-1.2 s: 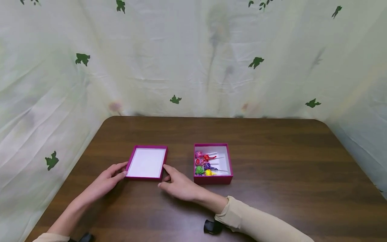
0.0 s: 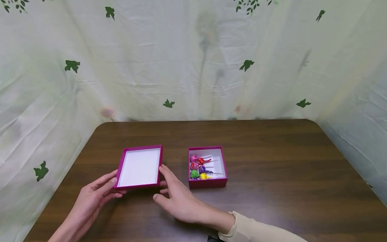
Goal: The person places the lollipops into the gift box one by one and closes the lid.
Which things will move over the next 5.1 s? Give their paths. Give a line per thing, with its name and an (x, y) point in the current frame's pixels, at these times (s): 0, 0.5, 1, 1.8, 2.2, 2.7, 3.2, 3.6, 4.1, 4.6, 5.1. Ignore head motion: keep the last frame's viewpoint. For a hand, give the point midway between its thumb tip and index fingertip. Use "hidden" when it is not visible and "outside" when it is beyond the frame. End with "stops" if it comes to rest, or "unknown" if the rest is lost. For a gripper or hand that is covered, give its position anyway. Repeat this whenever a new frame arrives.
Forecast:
magenta gift box lid: (140, 167) (150, 158) (173, 152) (199, 143) (207, 141) (208, 150) (208, 152) (207, 156) (207, 158) (207, 160) (207, 161)
left hand: (115, 173) (123, 167) (148, 158) (175, 145) (180, 144) (181, 144) (184, 149) (184, 152) (184, 156) (185, 157) (185, 159)
right hand: (150, 179) (164, 168) (188, 160) (215, 146) (220, 143) (221, 144) (220, 146) (218, 149) (218, 151) stops

